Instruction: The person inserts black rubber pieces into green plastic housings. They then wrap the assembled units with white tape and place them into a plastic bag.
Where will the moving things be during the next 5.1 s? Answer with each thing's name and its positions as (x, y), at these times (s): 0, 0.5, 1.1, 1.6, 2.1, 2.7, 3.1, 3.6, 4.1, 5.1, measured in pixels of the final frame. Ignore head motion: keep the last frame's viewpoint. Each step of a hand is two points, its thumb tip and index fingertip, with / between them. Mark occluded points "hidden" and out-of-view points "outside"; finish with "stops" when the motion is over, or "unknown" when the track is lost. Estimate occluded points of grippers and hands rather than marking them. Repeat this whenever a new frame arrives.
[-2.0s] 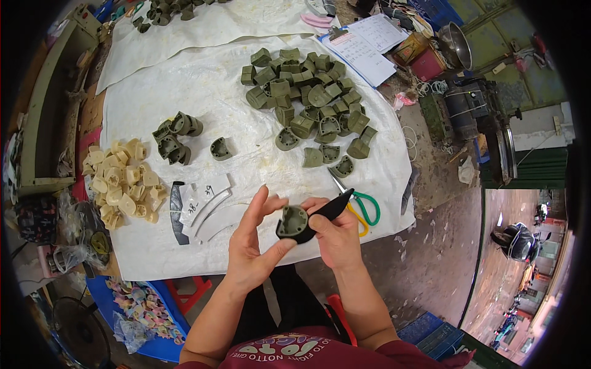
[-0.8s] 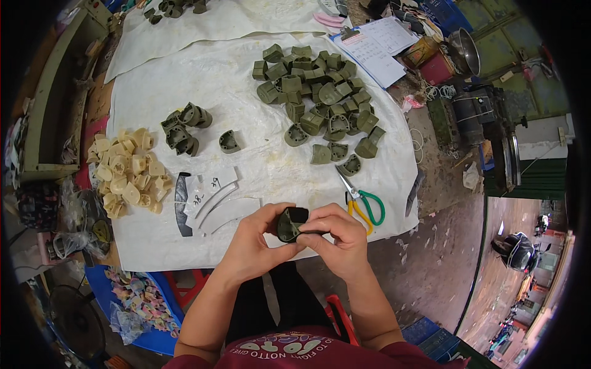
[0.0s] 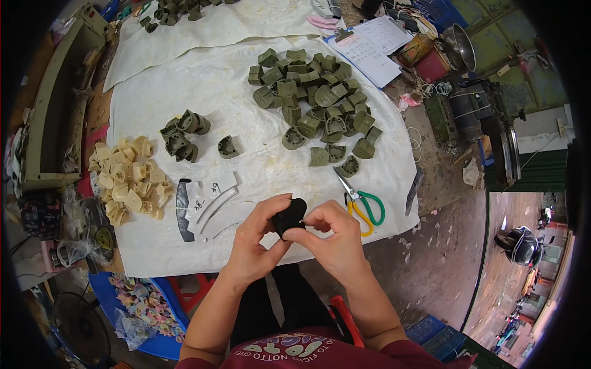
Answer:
green plastic heel-shaped housing: (288, 220) (285, 213) (297, 229) (293, 209) (283, 214) (281, 215) (279, 216) (274, 209) (269, 223) (187, 232)
black curved covering strip: (290, 216) (285, 212) (298, 229) (286, 215) (283, 214) (281, 215) (279, 216) (273, 222) (269, 228) (187, 232)
left hand: (291, 240)/(291, 202) (283, 233)/(277, 201) (276, 231)/(281, 206) (292, 223)/(281, 190) (293, 231)/(278, 188) (289, 233)/(259, 185) (289, 223)/(279, 198) (277, 229)/(263, 184) (262, 221)/(254, 182) (172, 228)/(180, 220)
right hand: (294, 233)/(305, 227) (297, 229)/(302, 218) (291, 231)/(292, 208) (299, 209)/(293, 196) (297, 204)/(282, 201) (299, 204)/(281, 193) (288, 221)/(282, 199) (284, 223)/(284, 189) (267, 237)/(263, 202) (256, 220)/(255, 206)

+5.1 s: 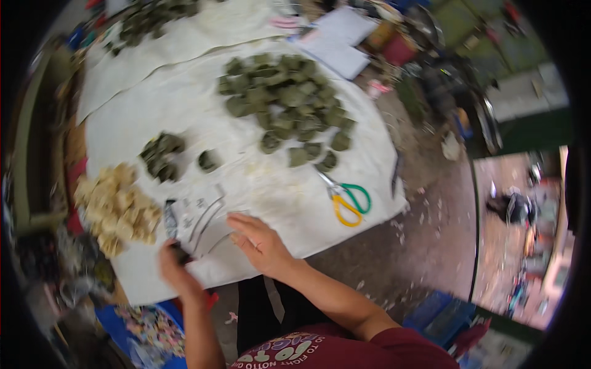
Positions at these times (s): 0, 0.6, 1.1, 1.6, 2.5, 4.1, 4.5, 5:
green plastic heel-shaped housing: (180, 254) (127, 270) stops
black curved covering strip: (180, 254) (127, 270) stops
black curved covering strip: (396, 173) (390, 174) (354, 183) (292, 191) (279, 201) (272, 197) (280, 209) (278, 202)
left hand: (165, 252)/(171, 243) (121, 268)/(109, 273) (275, 225)/(271, 206) (282, 201)/(285, 190) (272, 207)/(275, 202) (271, 209)/(274, 202) (276, 213)/(277, 210) (273, 210)/(275, 208)
right hand: (244, 231)/(240, 217) (390, 166)/(398, 163) (353, 193)/(360, 180) (294, 198)/(291, 195) (282, 203)/(282, 205) (282, 204)/(285, 203) (286, 208)/(290, 208) (285, 208)/(285, 205)

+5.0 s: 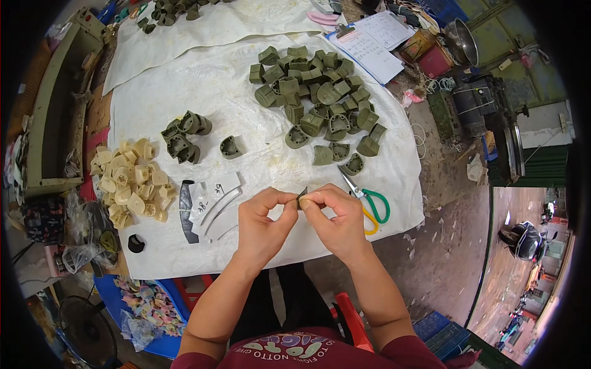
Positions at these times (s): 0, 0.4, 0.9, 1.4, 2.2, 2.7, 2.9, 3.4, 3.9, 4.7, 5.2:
black curved covering strip: (301, 198) (303, 196) (308, 199) (301, 201) (312, 210) (299, 205) (293, 200) (293, 215) (297, 210) (275, 208) (234, 189)
clear backing film: hidden hidden hidden hidden hidden hidden hidden (292, 228) (298, 224) (282, 225) (283, 238)
left hand: (293, 205)/(296, 203) (294, 205)/(300, 200) (296, 210)/(301, 205) (298, 209)/(300, 207) (295, 210)/(300, 204) (268, 191)/(278, 191) (273, 189)/(283, 189) (277, 197)/(289, 202) (294, 232)/(302, 191) (274, 211)/(289, 203) (208, 153)/(225, 166)
right hand: (306, 205)/(307, 202) (308, 204)/(312, 203) (312, 207)/(316, 206) (311, 211)/(314, 208) (313, 214)/(314, 220) (316, 221)/(318, 226) (310, 222)/(311, 221) (299, 221)/(302, 234) (291, 223)/(296, 233) (284, 224)/(284, 238) (303, 261)/(311, 271)

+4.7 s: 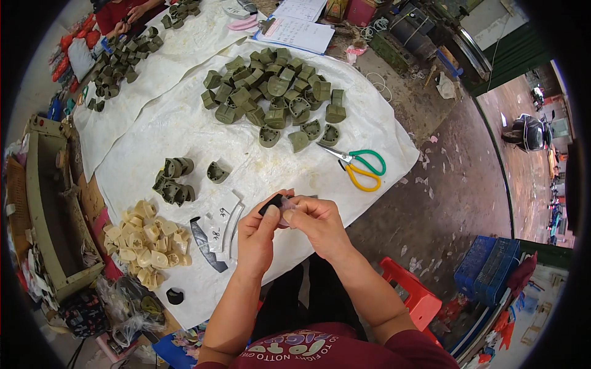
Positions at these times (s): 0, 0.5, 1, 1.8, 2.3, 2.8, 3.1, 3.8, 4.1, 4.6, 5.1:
black curved covering strip: (274, 204) (234, 205) (241, 205) (280, 235) (289, 207) (297, 181) (329, 193) (334, 172) (325, 178) (289, 210) (273, 207)
clear backing film: (287, 216) (296, 229) hidden hidden hidden hidden hidden hidden hidden hidden hidden
green plastic heel-shaped housing: (218, 173) (218, 173) (218, 173) (218, 173) (218, 173) (218, 173) (218, 173) (211, 175) (235, 184) (256, 205) (248, 204)
left hand: (274, 206)/(285, 194) (197, 185)/(217, 189) (228, 189)/(231, 201) (274, 234)/(271, 246) (287, 211)/(288, 217) (322, 218)/(319, 205) (340, 240)/(339, 226) (224, 177)/(202, 169) (229, 192)/(226, 170) (247, 205)/(254, 184) (253, 219)/(244, 177)
right hand: (288, 214)/(294, 226) (323, 241)/(335, 246) (373, 296)/(380, 292) (289, 206)/(287, 211) (289, 193)/(285, 199) (332, 192)/(309, 217) (325, 187)/(318, 188) (338, 171)/(333, 168) (325, 179)/(319, 172) (285, 211)/(267, 178) (276, 208)/(259, 162)

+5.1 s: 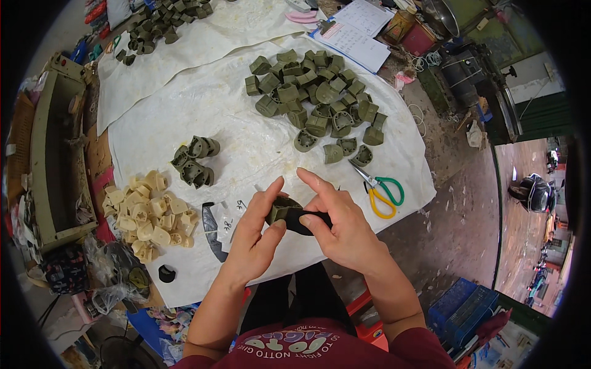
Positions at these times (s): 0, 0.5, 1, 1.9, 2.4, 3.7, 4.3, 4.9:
black curved covering strip: (307, 220) (308, 220) (321, 207) (329, 226) (337, 221) (326, 235) (307, 226) (299, 230)
green plastic heel-shaped housing: (282, 211) (280, 212) (293, 220) (299, 243) (298, 230) (306, 242) (300, 236) (296, 237)
left hand: (281, 225)/(281, 182) (289, 222)/(279, 179) (299, 233)/(269, 188) (317, 256)/(280, 197) (314, 250)/(276, 199) (309, 262)/(306, 233) (302, 257)/(300, 217) (299, 251)/(302, 214)
right hand: (308, 221)/(304, 173) (307, 218)/(303, 171) (327, 238)/(300, 205) (320, 231)/(319, 218) (317, 235)/(320, 218) (323, 228)/(319, 212) (312, 246)/(315, 232) (302, 247)/(309, 237)

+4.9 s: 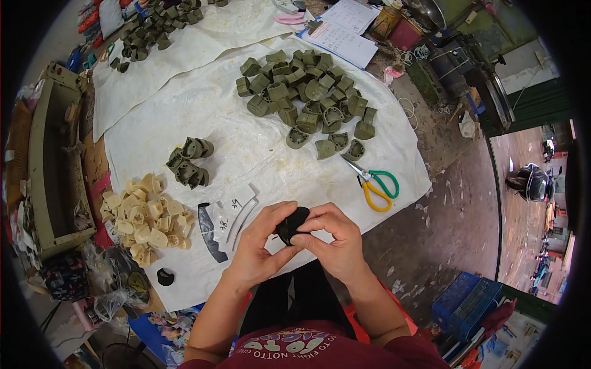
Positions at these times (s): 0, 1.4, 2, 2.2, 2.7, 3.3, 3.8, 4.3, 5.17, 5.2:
black curved covering strip: (293, 223) (344, 240) (343, 253) (345, 250) (334, 215) (317, 219) (307, 232) (302, 225) (113, 356) (111, 358)
green plastic heel-shaped housing: (289, 230) (342, 241) (341, 253) (343, 250) (332, 222) (317, 222) (307, 233) (297, 218) (113, 356) (111, 358)
scissors with green and yellow handles: (372, 183) (377, 266) (371, 283) (388, 255) (383, 166) stops
left hand: (294, 246)/(294, 207) (351, 249)/(355, 246) (347, 262)/(351, 257) (344, 259)/(353, 246) (332, 239)/(338, 204) (319, 242)/(321, 208) (295, 231)/(300, 213) (293, 245)/(289, 208) outside/(57, 290) outside/(56, 298)
right hand: (297, 240)/(302, 230) (364, 289)/(372, 262) (364, 295)/(371, 285) (380, 261)/(388, 254) (337, 236)/(341, 223) (321, 220)/(329, 206) (307, 231)/(304, 211) (305, 236)/(304, 200) outside/(82, 326) outside/(80, 329)

